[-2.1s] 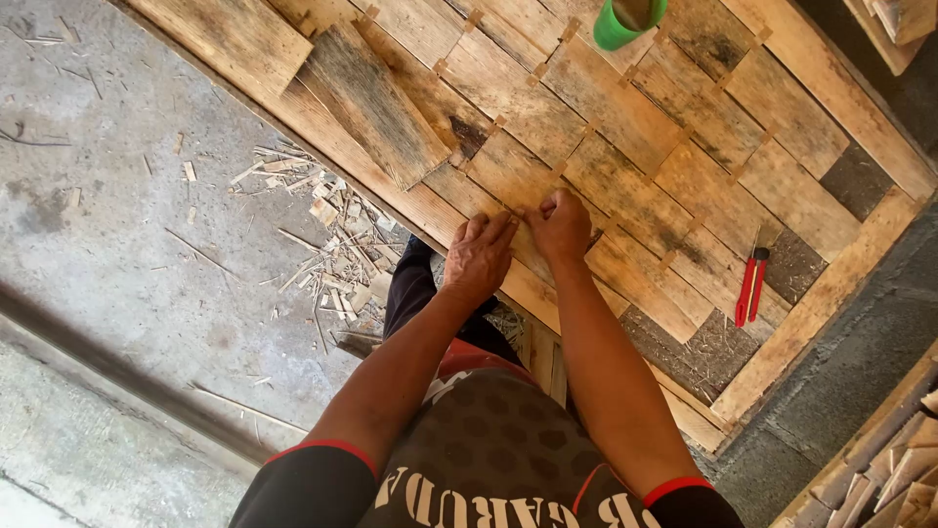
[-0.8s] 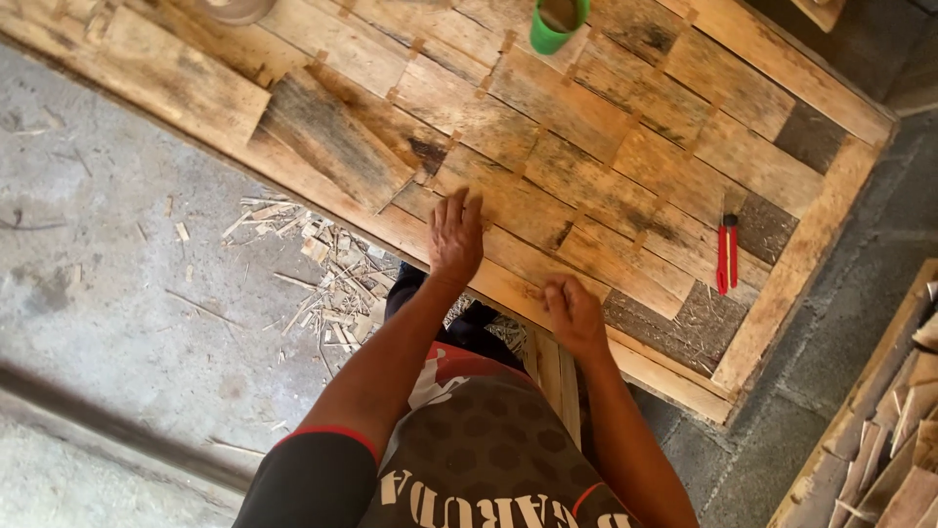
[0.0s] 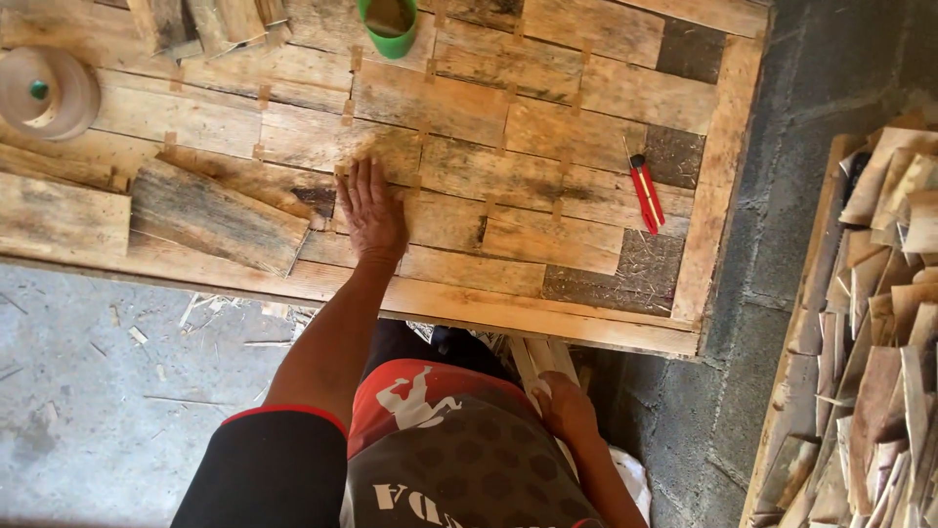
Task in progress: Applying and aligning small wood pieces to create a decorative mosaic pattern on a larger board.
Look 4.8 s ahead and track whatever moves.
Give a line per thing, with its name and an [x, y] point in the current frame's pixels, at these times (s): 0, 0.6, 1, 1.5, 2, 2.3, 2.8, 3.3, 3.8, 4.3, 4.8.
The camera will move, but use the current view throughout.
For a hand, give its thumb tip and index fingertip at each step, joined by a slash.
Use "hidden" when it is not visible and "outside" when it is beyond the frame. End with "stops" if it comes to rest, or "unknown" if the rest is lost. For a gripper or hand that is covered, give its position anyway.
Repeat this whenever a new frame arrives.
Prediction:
stack of knotty wood slats: [205, 22] [205, 22] [205, 22] [205, 22] [205, 22] [205, 22] [205, 22] [205, 22] outside outside outside
left hand: [401, 192]/[375, 157] [362, 296]/[351, 285] [343, 415]/[347, 423] [288, 360]/[289, 360] [223, 227]/[223, 236] [195, 203]/[197, 199] [215, 264]/[219, 266] [265, 181]/[262, 168] [311, 104]/[313, 50] [250, 84]/[248, 27] [192, 69]/[191, 19]
right hand: [537, 391]/[543, 376] [538, 363]/[541, 347] [630, 262]/[641, 247] [508, 307]/[510, 301] [445, 338]/[450, 334] [440, 352]/[444, 341] [389, 317]/[397, 290] [351, 309]/[358, 274] [441, 358]/[459, 328] [436, 348]/[454, 320] [433, 340]/[450, 313]

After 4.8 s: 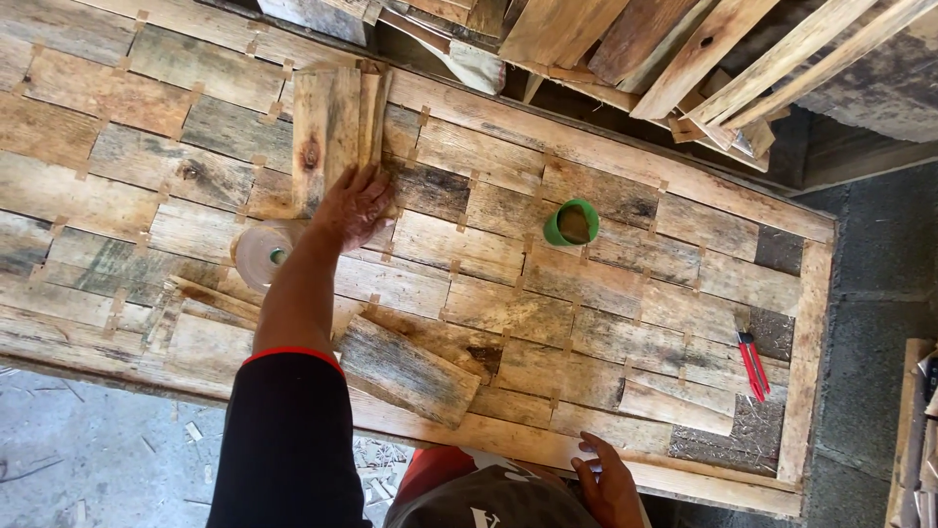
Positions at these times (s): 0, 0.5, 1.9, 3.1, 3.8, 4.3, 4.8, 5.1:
green plastic cup: [572, 223] [572, 223] [423, 183] [417, 175] stops
stack of gray weathered wood slats: [409, 371] [409, 371] [409, 371] [405, 368] [445, 341] [453, 336] [381, 383] [284, 370]
stack of pale wood slats: [205, 340] [205, 340] [205, 340] [205, 340] [205, 340] [231, 384] [153, 490] [153, 490]
left hand: [394, 223]/[398, 183] [458, 220]/[439, 167] [443, 196]/[404, 170] [424, 388]/[410, 387] [398, 402]/[393, 394] [312, 387]/[317, 374] [395, 393]/[402, 387] [297, 379]/[300, 382]
right hand: [576, 462]/[585, 434] [579, 457]/[587, 430] [589, 463]/[597, 438] [451, 392]/[448, 351] [482, 364]/[493, 348] [487, 356]/[496, 335] [416, 397]/[415, 361] [432, 423]/[431, 366]

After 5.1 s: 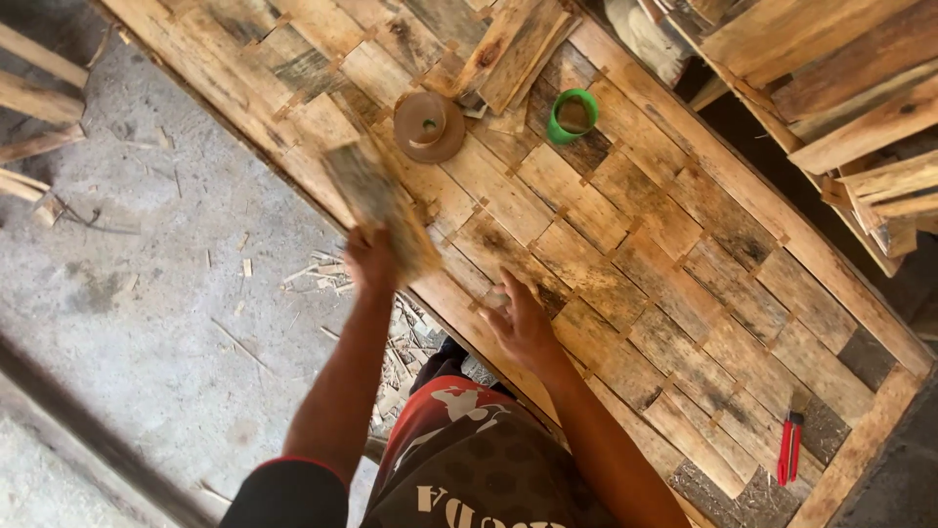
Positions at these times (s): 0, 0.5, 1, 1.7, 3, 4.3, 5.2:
red utility knife: [790, 446] [790, 446] [797, 415] [794, 426] [513, 203] [515, 207] [514, 218]
stack of gray weathered wood slats: [380, 208] [326, 152] stops
left hand: [383, 224]/[380, 231] [314, 167]/[292, 167] [491, 299]/[482, 271] [458, 385]/[449, 358] [305, 404]/[325, 407] [287, 350]/[307, 349] [475, 227]/[485, 235]
right hand: [481, 311]/[503, 267] [637, 375]/[652, 359] [774, 431]/[800, 432] [777, 433]/[794, 437] [513, 219]/[535, 208] [471, 229]/[477, 220] [497, 229]/[495, 222]

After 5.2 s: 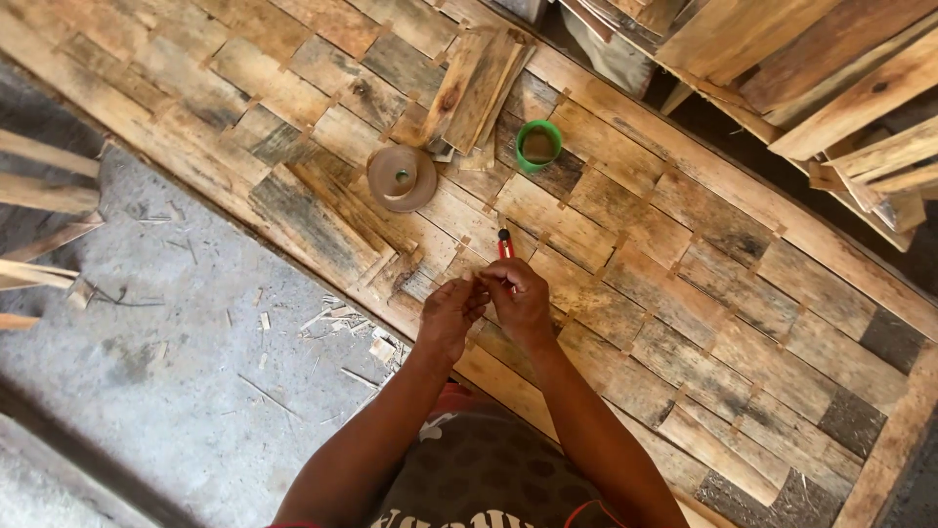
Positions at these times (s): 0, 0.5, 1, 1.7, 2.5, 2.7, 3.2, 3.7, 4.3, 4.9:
short strip of brown tape: [475, 276] [497, 235] [516, 202] [540, 159] [543, 161] [543, 155] [537, 149] [533, 150] [545, 206] [716, 430]
left hand: [468, 274]/[478, 279] [491, 229]/[487, 231] [512, 201]/[514, 202] [530, 152]/[526, 156] [539, 145]/[503, 146] [530, 136]/[512, 123] [537, 155]/[524, 128] [531, 154]/[517, 126] [535, 199]/[518, 179] [571, 415]/[575, 401]
right hand: [488, 277]/[485, 271] [504, 243]/[502, 226] [523, 200]/[522, 198] [550, 164]/[567, 159] [554, 165]/[575, 161] [557, 160]/[578, 151] [552, 158]/[564, 132] [546, 198]/[544, 144] [557, 206]/[558, 208] [723, 434]/[727, 432]

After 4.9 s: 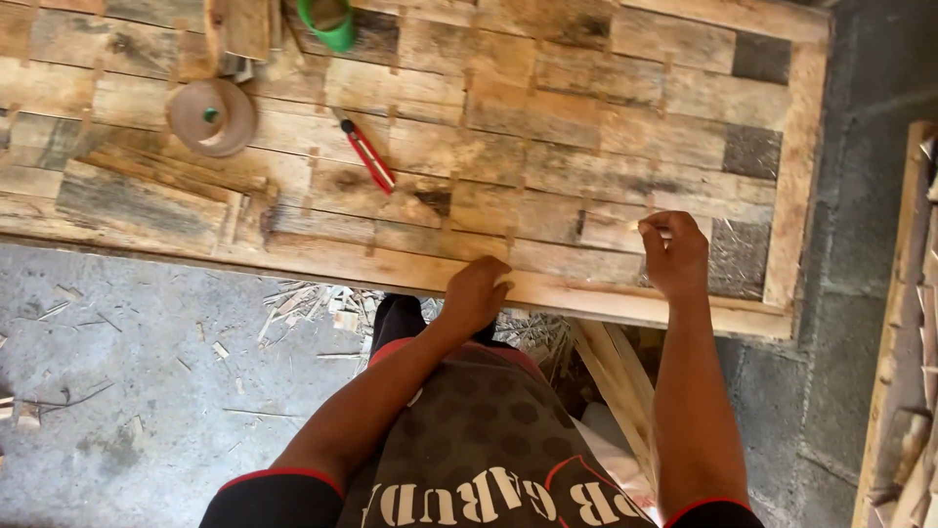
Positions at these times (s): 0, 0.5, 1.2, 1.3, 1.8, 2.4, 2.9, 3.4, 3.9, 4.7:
short strip of brown tape: [639, 226] [594, 278] [513, 274] stops
left hand: [507, 283]/[506, 268] [520, 323]/[513, 292] [514, 332]/[506, 299] [514, 333]/[510, 298] [516, 335]/[510, 296] [517, 337]/[511, 296] [518, 340]/[512, 296] [515, 342]/[510, 297] [516, 347]/[509, 298] [514, 355]/[503, 300]
right hand: [645, 225]/[649, 222] [593, 278]/[593, 276] [513, 270]/[517, 268] [512, 270]/[517, 267] [507, 271]/[515, 268] [504, 267]/[527, 265] [506, 268]/[530, 265] [509, 261]/[529, 263] [505, 266]/[527, 264] [501, 275]/[528, 266]

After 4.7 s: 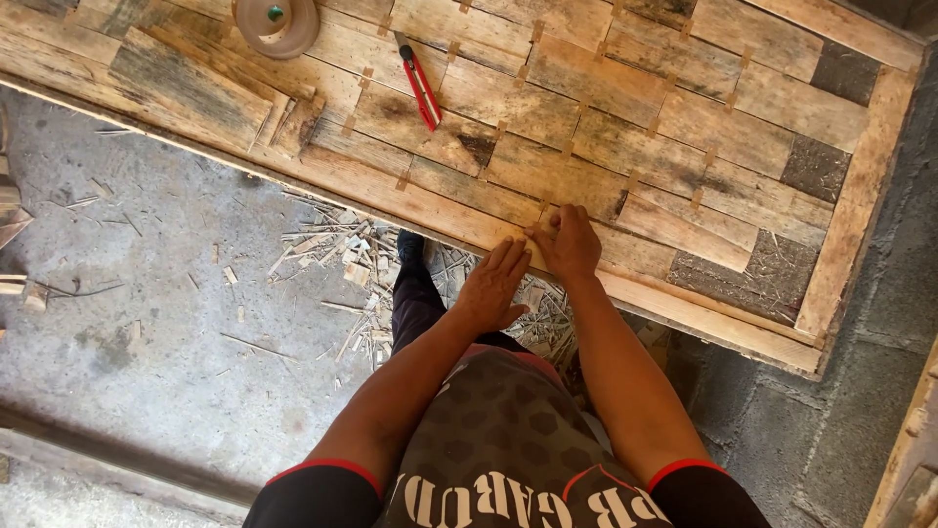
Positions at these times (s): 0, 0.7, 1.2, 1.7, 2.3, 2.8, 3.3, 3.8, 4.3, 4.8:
red utility knife: [419, 85] [419, 85] [419, 85] [419, 85] [409, 79] [407, 75] [287, 10] [278, 16] [270, 21] [266, 40]
left hand: [527, 312]/[526, 253] [444, 327]/[429, 308] [359, 313]/[357, 316] [262, 88]/[263, 91] [286, 67]/[291, 69] [270, 47]/[280, 33] [261, 39]/[265, 20] [257, 45]/[261, 19] stops
right hand: [528, 230]/[558, 225] [529, 256]/[551, 231] [555, 247]/[559, 243] [434, 134]/[436, 123] [414, 108]/[418, 89] [413, 97]/[424, 84] [307, 12]/[308, 5] [307, 21]/[304, 14] [301, 27]/[295, 16] [299, 57]/[296, 47]

